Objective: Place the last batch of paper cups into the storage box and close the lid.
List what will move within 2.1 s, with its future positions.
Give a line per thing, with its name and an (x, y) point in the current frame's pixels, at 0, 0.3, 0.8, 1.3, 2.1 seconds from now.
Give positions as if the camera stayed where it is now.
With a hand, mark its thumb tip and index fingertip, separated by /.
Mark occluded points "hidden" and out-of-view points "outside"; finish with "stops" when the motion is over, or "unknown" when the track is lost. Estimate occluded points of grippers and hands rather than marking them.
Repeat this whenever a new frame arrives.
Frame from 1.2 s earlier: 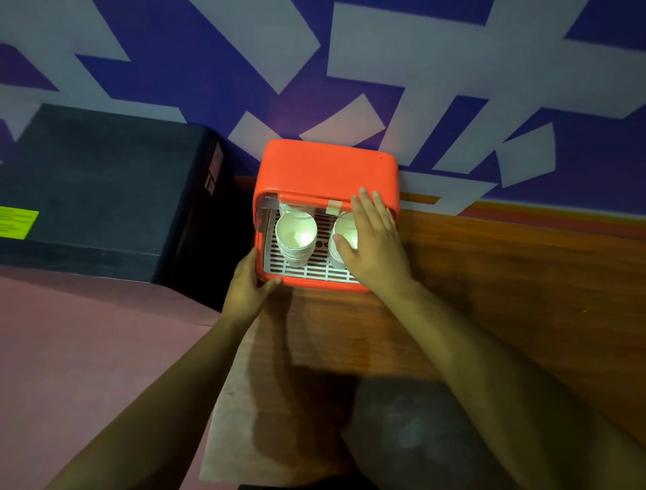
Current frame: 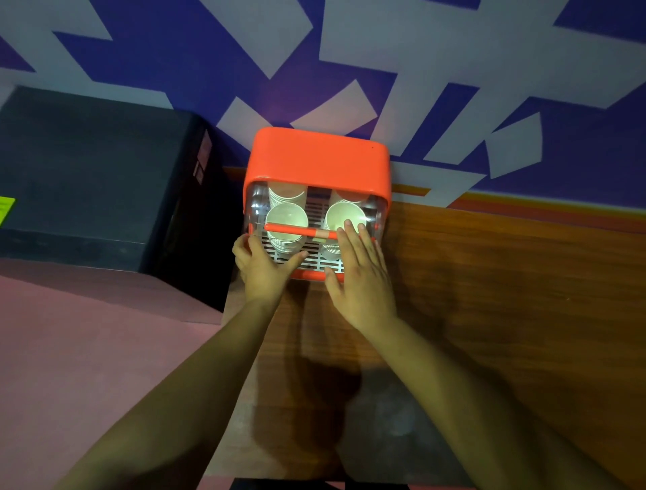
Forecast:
clear storage box lid with orange handle: (311, 227) (310, 228) (310, 236) (311, 244) (310, 260)
left hand: (305, 253)/(261, 236) (300, 245)/(268, 229) (299, 246)/(268, 230) (245, 251)/(232, 236) (264, 266)/(251, 247)
right hand: (330, 268)/(342, 227) (337, 258)/(341, 226) (345, 254)/(339, 242) (337, 260)/(346, 251) (357, 274)/(383, 252)

